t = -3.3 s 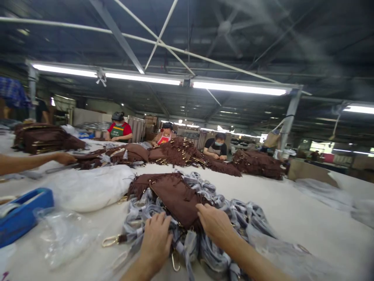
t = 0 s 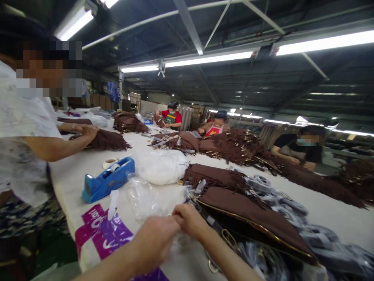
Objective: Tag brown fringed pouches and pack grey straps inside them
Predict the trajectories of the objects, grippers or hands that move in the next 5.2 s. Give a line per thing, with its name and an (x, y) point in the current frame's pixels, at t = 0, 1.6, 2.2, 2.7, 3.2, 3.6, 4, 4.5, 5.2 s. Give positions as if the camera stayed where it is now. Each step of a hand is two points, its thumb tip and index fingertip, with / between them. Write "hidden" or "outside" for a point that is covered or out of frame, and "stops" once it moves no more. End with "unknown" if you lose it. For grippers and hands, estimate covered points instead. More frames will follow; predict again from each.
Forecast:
brown fringed pouch: (251, 219) (251, 219) (253, 211) (246, 206) (243, 206) (243, 204) (239, 203) (243, 201) (243, 204)

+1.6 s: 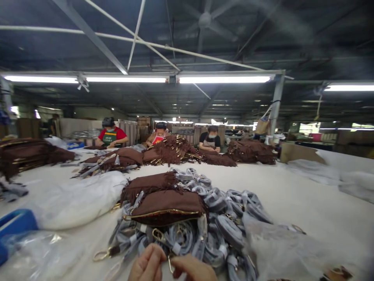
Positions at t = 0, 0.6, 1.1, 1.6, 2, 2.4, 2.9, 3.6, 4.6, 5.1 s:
brown fringed pouch: (168, 207) (169, 203) (167, 201) (168, 202) (168, 200) (165, 201) (167, 198) (168, 200) (160, 208) (165, 207)

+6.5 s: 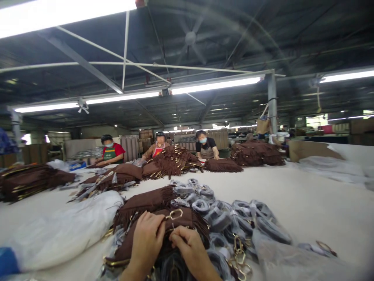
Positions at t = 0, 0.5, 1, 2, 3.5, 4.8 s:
brown fringed pouch: (164, 233) (159, 232) (154, 232) (149, 235) (151, 233) (164, 232)
coiled grey strap with gold clasps: (157, 222) (158, 230) (145, 234) (145, 231) (143, 234) (144, 241)
left hand: (162, 221)/(167, 222) (167, 231)/(172, 229) (166, 213)/(169, 219) (176, 221)/(176, 230) (175, 225)/(175, 234) (136, 270)/(145, 234)
right hand: (173, 234)/(173, 249) (175, 237)/(178, 248) (179, 223)/(172, 225) (180, 219)/(182, 231) (179, 224)/(182, 236) (151, 244)/(150, 242)

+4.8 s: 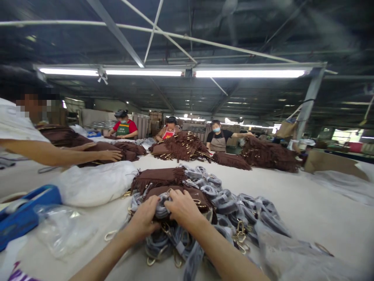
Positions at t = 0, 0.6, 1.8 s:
brown fringed pouch: (178, 203) (186, 197) (178, 200)
coiled grey strap with gold clasps: (162, 206) (166, 217) hidden
left hand: (153, 225)/(161, 201) (170, 183)/(168, 189) (160, 213)/(169, 211)
right hand: (168, 209)/(167, 208) (182, 225)/(176, 224) (182, 221)/(174, 221)

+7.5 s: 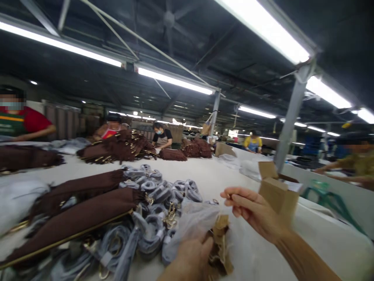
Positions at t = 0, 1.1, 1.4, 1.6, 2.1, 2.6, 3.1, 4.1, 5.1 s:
brown fringed pouch: (79, 223) (73, 219) (77, 217) (81, 220) (83, 231) (80, 238) (85, 240) (80, 241) (78, 232)
brown paper tag with white string: (221, 224) (129, 217) (124, 227) (124, 234) (104, 275) (109, 267) (106, 278) (102, 279) (80, 276)
left hand: (218, 272)/(223, 254) (109, 228)/(117, 235) (97, 239)/(107, 247) (103, 246)/(108, 249) (101, 273)/outside outside/(101, 279) outside/(102, 280) outside (75, 264)/(78, 277)
right hand: (228, 195)/(223, 194) (127, 219)/(128, 225) (125, 237)/(127, 242) (126, 242)/(130, 246) (109, 280)/outside (117, 267)/(119, 278) (114, 275)/outside (105, 279)/outside (85, 277)/outside

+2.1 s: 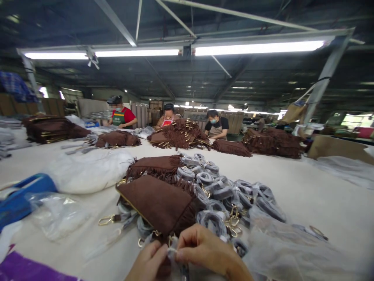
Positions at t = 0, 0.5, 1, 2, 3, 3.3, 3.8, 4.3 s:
brown paper tag with white string: (174, 250) (177, 244) (175, 250) (172, 250) (157, 240) (161, 235) (160, 229) (163, 226)
left hand: (171, 243)/(170, 255) (170, 256)/(171, 248) (176, 259)/(172, 249) (170, 261)/(172, 254) (154, 229)/(156, 241) (159, 227)/(160, 232) (166, 232)/(166, 248) (169, 233)/(170, 245)
right hand: (179, 260)/(182, 265) (184, 249)/(186, 260) (182, 254)/(180, 265) (174, 252)/(175, 260) (161, 242)/(157, 250) (165, 233)/(165, 245) (168, 227)/(169, 240) (170, 224)/(173, 238)

